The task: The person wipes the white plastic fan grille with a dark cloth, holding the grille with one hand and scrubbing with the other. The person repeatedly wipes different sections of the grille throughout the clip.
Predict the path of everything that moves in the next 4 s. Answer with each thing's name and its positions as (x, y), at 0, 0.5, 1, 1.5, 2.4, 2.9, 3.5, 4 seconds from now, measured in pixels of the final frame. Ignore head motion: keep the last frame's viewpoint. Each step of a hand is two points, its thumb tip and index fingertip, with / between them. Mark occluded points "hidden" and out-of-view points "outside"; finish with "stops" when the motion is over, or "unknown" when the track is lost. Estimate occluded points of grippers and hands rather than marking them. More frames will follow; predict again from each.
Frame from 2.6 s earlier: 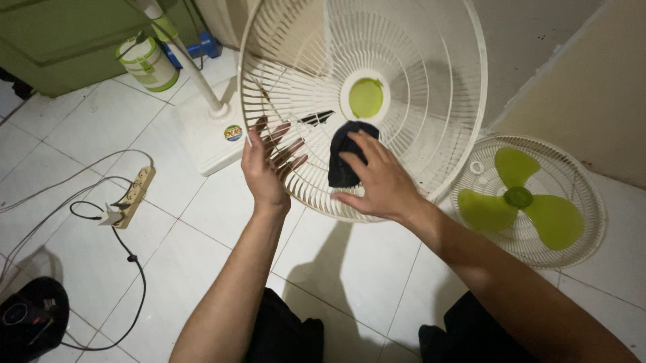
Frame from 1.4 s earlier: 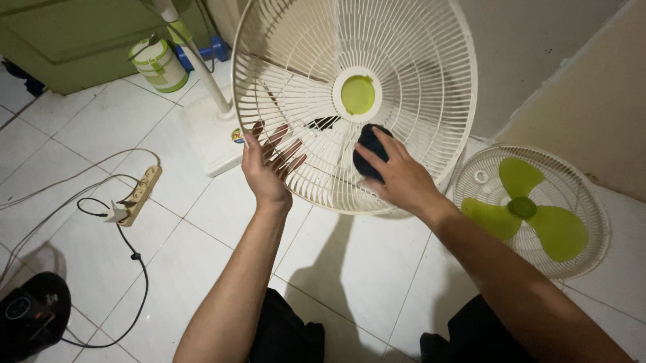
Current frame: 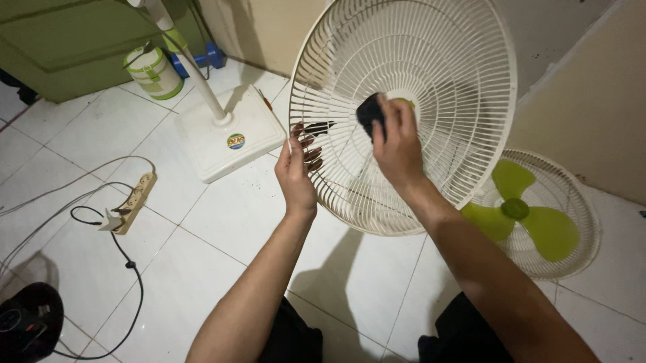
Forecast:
white fan grille with green center cap: (401, 111) (419, 132) (446, 147) (432, 144) (390, 123) (359, 103) (345, 93) (341, 106)
balled-up dark navy cloth: (371, 114) (398, 103) (388, 91) (431, 45) (403, 39) (354, 178) (362, 160) (338, 181)
left hand: (291, 139)/(306, 128) (315, 143)/(323, 132) (333, 147)/(340, 138) (326, 140)/(335, 134) (279, 130)/(291, 121) (264, 129)/(271, 116) (242, 137)/(252, 122) (259, 137)/(257, 124)
right hand: (376, 123)/(382, 95) (405, 118)/(411, 96) (391, 101)/(391, 82) (430, 51)/(435, 40) (418, 60)/(402, 41) (357, 193)/(359, 170) (374, 171)/(361, 162) (337, 189)/(338, 180)

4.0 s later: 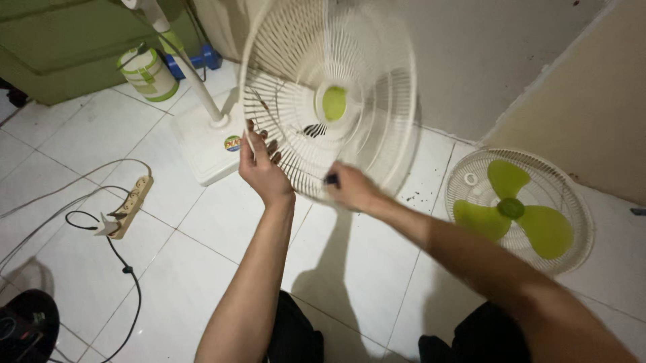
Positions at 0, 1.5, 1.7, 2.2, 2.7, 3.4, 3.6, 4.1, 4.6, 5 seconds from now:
white fan grille with green center cap: (333, 103) (520, 175) (521, 179) (509, 205) (502, 199) (508, 195) stops
balled-up dark navy cloth: (332, 179) (636, 245) (628, 249) (602, 265) (631, 224) (481, 145) (444, 143) (415, 142) (402, 130) (381, 131)
left hand: (253, 135)/(251, 122) (448, 150)/(447, 151) (455, 153)/(454, 156) (457, 179)/(453, 175) (442, 182)/(436, 185) (358, 182)/(349, 181) (332, 181)/(324, 182) (318, 171)/(308, 167) (329, 138)/(320, 138) (310, 135)/(305, 128)
right hand: (331, 187)/(332, 179) outside/(630, 225) (640, 221)/(624, 228) (613, 233)/(600, 246) (618, 217)/(637, 222) (481, 146)/(491, 134) (446, 141)/(455, 135) (412, 139)/(418, 131) (406, 128)/(412, 122) (386, 129)/(393, 124)

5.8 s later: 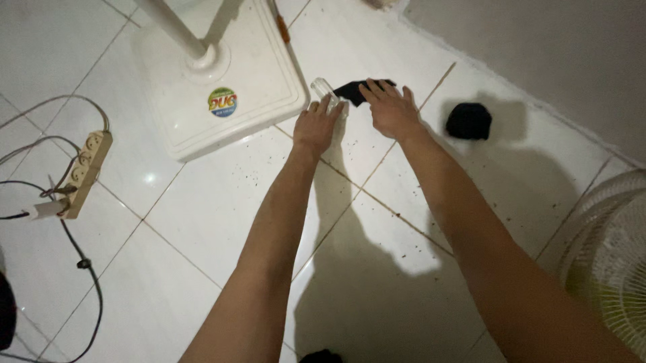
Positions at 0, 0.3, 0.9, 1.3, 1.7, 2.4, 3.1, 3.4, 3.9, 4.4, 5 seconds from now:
white fan grille with green center cap: (621, 267) (621, 267) (621, 267) (621, 267) (621, 267) (621, 267) (621, 267) (621, 267) (621, 267) (632, 295) outside
flat black cloth piece: (357, 91) (362, 110) (411, 118) (470, 187) (544, 234) (582, 294) (629, 284) (634, 269) outside outside outside
small clear plastic bottle: (327, 96) (315, 99) (356, 157) (405, 228) (443, 273) (503, 311) (493, 216) (500, 168) (514, 159) (532, 197) (532, 197)
left hand: (323, 126)/(341, 100) (326, 128)/(333, 118) (347, 116)/(344, 111) (458, 173)/(440, 189) (496, 213)/(481, 229) (546, 256)/(546, 272) (495, 185)/(502, 169) (494, 160)/(497, 152) (506, 157)/(505, 135) (589, 242)/(555, 221) (618, 218)/(603, 205)
right hand: (373, 110)/(362, 86) (370, 117)/(369, 112) (421, 102)/(420, 105) (487, 171)/(478, 174) (609, 228)/(581, 223) (604, 302)/(577, 290) outside/(629, 269) outside outside outside outside

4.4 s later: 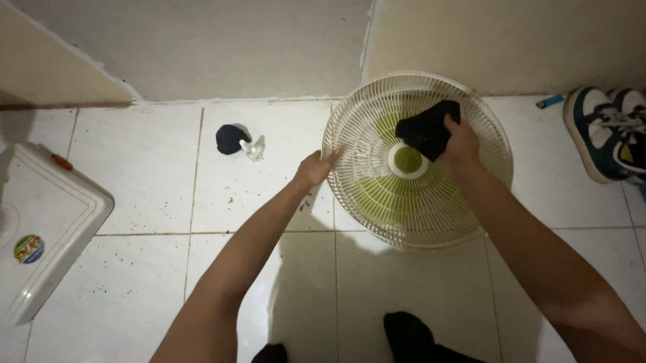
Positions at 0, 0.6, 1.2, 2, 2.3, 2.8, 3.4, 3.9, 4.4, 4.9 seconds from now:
white fan grille with green center cap: (410, 159) (367, 154) (226, 246) (365, 206) (432, 193) (373, 192) (436, 209) (423, 212) (426, 213) (376, 188)
flat black cloth piece: (428, 129) (431, 127) (343, 57) (431, 31) (400, 20) (369, 39) (356, 37) (353, 42) (377, 20) (296, 83)
left hand: (337, 152)/(325, 153) (267, 138)/(276, 134) (47, 235)/(108, 196) (175, 189)/(219, 171) (191, 192)/(240, 168) (159, 192)/(206, 170) (182, 200)/(230, 171) (168, 195)/(226, 174) (178, 193)/(230, 171) (123, 200)/(186, 171)
right hand: (451, 112)/(442, 109) (457, 110)/(426, 107) (360, 43)/(342, 60) (398, 48)/(403, 61) (345, 63)/(370, 37) (428, 16)/(389, 3) (307, 94)/(332, 57) (301, 104)/(327, 63) (315, 81)/(336, 10) (267, 160)/(279, 120)

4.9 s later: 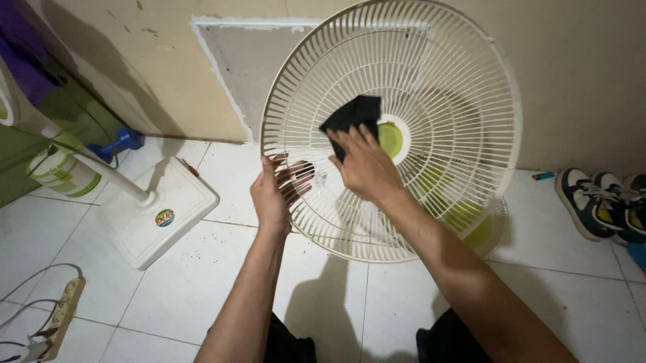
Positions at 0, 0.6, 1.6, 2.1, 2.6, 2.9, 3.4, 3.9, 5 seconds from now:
white fan grille with green center cap: (389, 138) (399, 158) (402, 151) (381, 154) (378, 150) (376, 147) (380, 134) (388, 131) (365, 135)
flat black cloth piece: (353, 120) (338, 132) (355, 109) (376, 123) (394, 146) (404, 152) (379, 130) (389, 132) (374, 141)
left hand: (264, 159)/(289, 157) (288, 159)/(307, 158) (291, 157)/(309, 157) (284, 156)/(300, 156) (279, 157)/(295, 155) (277, 157)/(295, 155) (271, 164)/(290, 159) (274, 161)/(296, 157) (264, 159)/(283, 155)
right hand: (331, 158)/(340, 140) (327, 168)/(320, 130) (361, 123)/(355, 108) (404, 99)/(399, 100) (398, 126)/(404, 116) (414, 130)/(408, 138) (372, 153)/(363, 132) (371, 145)/(381, 129) (361, 160)/(365, 133)

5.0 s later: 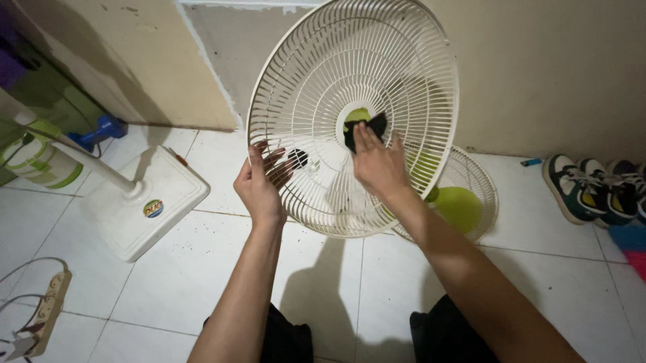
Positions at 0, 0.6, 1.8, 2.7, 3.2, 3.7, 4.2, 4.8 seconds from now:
white fan grille with green center cap: (356, 123) (362, 128) (359, 128) (343, 121) (347, 110) (347, 111) (368, 117) (381, 133)
flat black cloth piece: (365, 130) (388, 130) (403, 132) (392, 135) (360, 145) (312, 166) (322, 162) (327, 170)
left hand: (252, 148)/(271, 144) (256, 148)/(271, 143) (250, 148)/(269, 146) (237, 150)/(259, 146) (236, 155)/(259, 146) (231, 158)/(257, 147) (246, 158)/(271, 150) (263, 152)/(285, 147)
right hand: (352, 150)/(356, 121) (415, 113)/(391, 113) (405, 119)/(401, 116) (412, 114)/(408, 123) (333, 170)/(363, 138) (311, 206)/(300, 168) (301, 196)/(304, 149) (337, 162)/(331, 145)

